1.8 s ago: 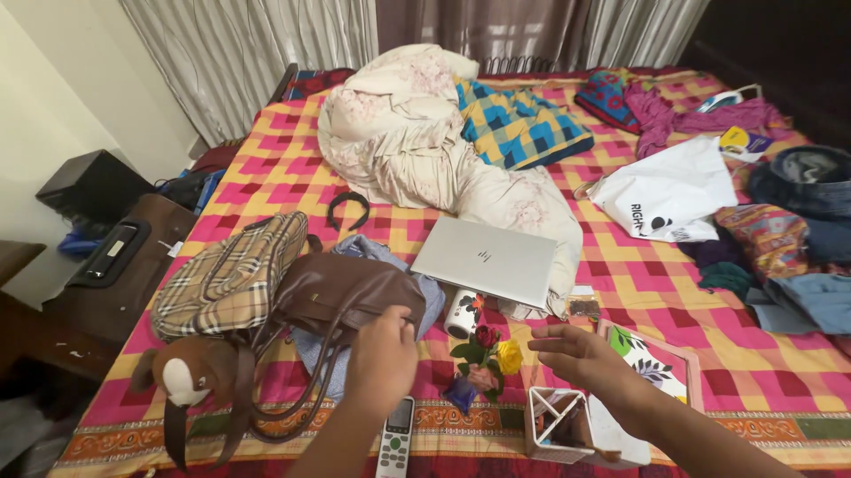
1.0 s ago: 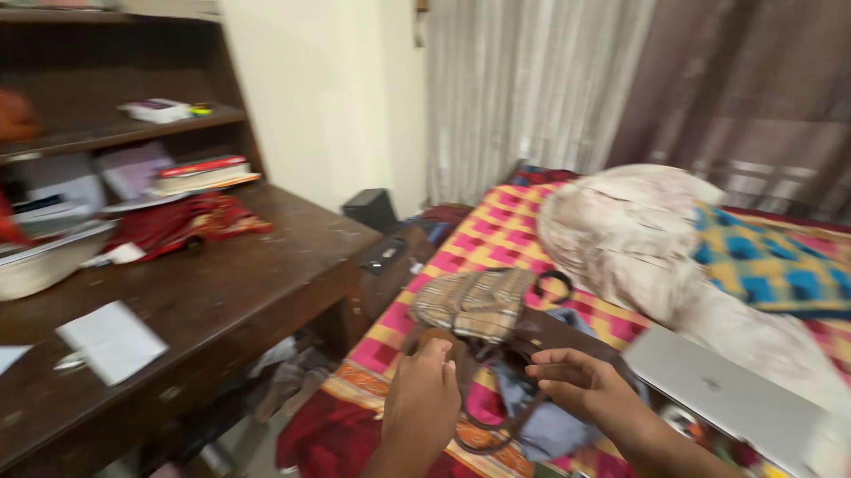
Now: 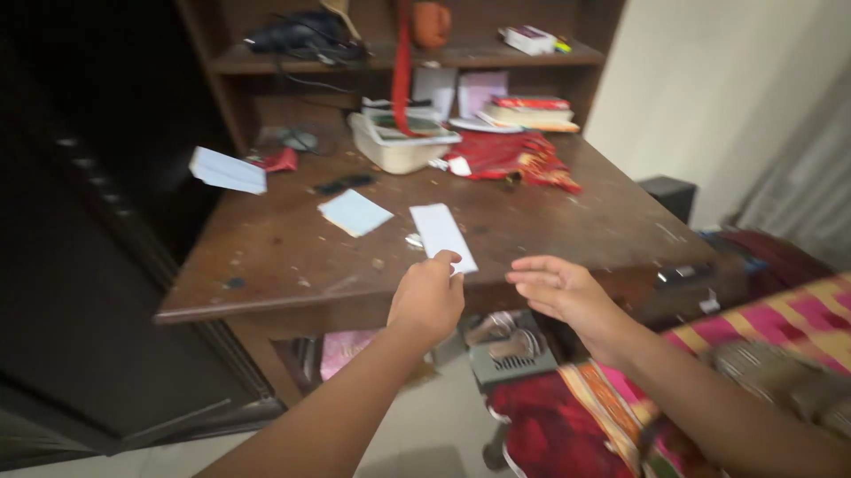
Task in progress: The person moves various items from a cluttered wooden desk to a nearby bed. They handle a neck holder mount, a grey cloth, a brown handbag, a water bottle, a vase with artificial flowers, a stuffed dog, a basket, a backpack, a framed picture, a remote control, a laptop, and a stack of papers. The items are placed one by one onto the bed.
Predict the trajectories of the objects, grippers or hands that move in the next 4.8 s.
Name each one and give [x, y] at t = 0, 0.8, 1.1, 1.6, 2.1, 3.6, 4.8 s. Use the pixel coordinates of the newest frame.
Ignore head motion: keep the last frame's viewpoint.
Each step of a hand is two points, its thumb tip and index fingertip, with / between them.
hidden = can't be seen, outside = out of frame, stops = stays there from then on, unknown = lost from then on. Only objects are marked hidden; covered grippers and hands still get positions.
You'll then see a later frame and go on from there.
long white envelope: [443, 236] [443, 236] [443, 236] [443, 236] [409, 241] [273, 209] [222, 192]
light blue envelope: [355, 212] [355, 212] [355, 212] [355, 212] [355, 212] [324, 206] [223, 184]
left hand: [458, 276]/[456, 260] [326, 174]/[326, 168] [341, 174]/[339, 168] [343, 173]/[342, 168] [345, 190]/[344, 186] [272, 223]/[276, 229] [227, 209]/[230, 211]
right hand: [524, 285]/[514, 268] [404, 207]/[402, 200] [388, 194]/[385, 188] [381, 189]/[378, 185] [409, 253]/[438, 227] [343, 229]/[354, 228] [270, 183]/[276, 193]

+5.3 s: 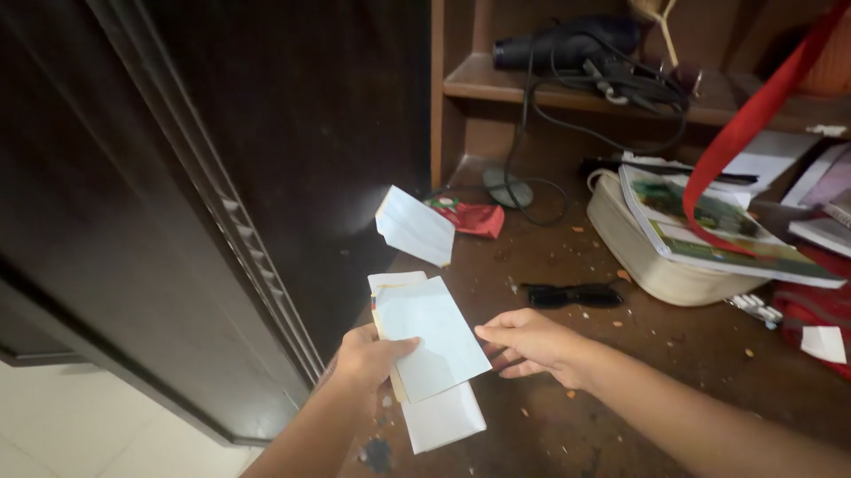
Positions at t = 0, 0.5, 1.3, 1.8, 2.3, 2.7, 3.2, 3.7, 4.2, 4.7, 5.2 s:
long white envelope: [429, 372] [426, 390] [424, 377] [416, 373] [413, 374] [423, 375] [443, 408] [485, 455] outside outside outside
light blue envelope with yellow edge: [415, 226] [415, 226] [415, 226] [415, 226] [383, 212] [431, 265] [440, 343] [466, 372] [684, 459] outside [695, 406]
left hand: [415, 342]/[414, 335] [413, 364]/[410, 356] [408, 354]/[398, 340] [401, 355]/[391, 343] [396, 354]/[383, 340] [406, 354]/[397, 341] [412, 348]/[410, 337] [458, 396]/[445, 361] outside/[631, 426] outside/[644, 477] [666, 433]/[639, 386]
right hand: [480, 332]/[479, 342] [455, 373]/[450, 353] [440, 285]/[449, 263] [392, 278]/[383, 258] [392, 269]/[403, 233] [454, 293]/[460, 282] [464, 366]/[477, 339] [499, 408]/[515, 377] outside outside outside

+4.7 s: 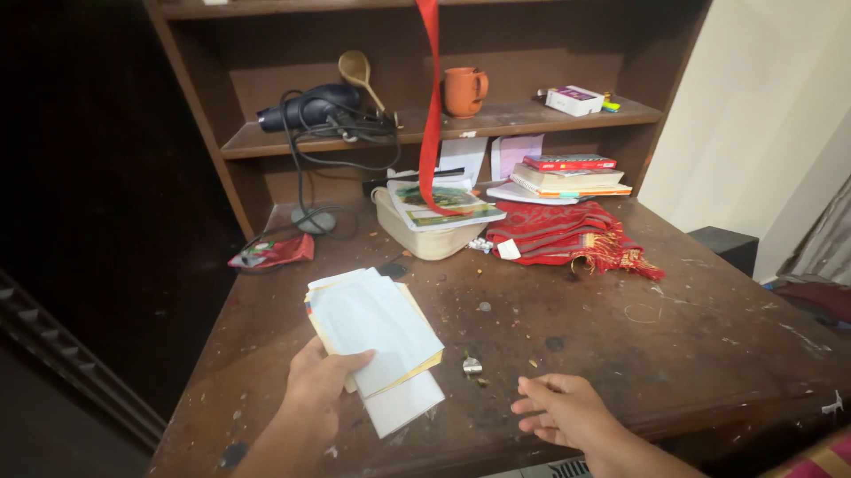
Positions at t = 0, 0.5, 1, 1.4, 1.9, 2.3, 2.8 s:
long white envelope: [402, 401] [396, 357] [367, 355] [362, 362] [401, 333] [500, 338] outside
light blue envelope with yellow edge: [376, 331] [374, 296] [355, 301] [352, 306] [383, 277] [499, 271] [821, 443]
small crumpled foil wrapper: [472, 366] [472, 366] [502, 396] [439, 330] [417, 307] [523, 305] outside
left hand: [369, 356]/[359, 337] [367, 313]/[361, 301] [345, 312]/[343, 302] [342, 315]/[337, 305] [383, 278]/[373, 278] [491, 284]/[491, 270] [792, 469]/[806, 433]
right hand: [524, 382]/[523, 394] [507, 335]/[506, 341] [476, 392]/[475, 356] [405, 306]/[412, 299] [390, 291]/[390, 285] [528, 281]/[567, 262] outside/[819, 469]

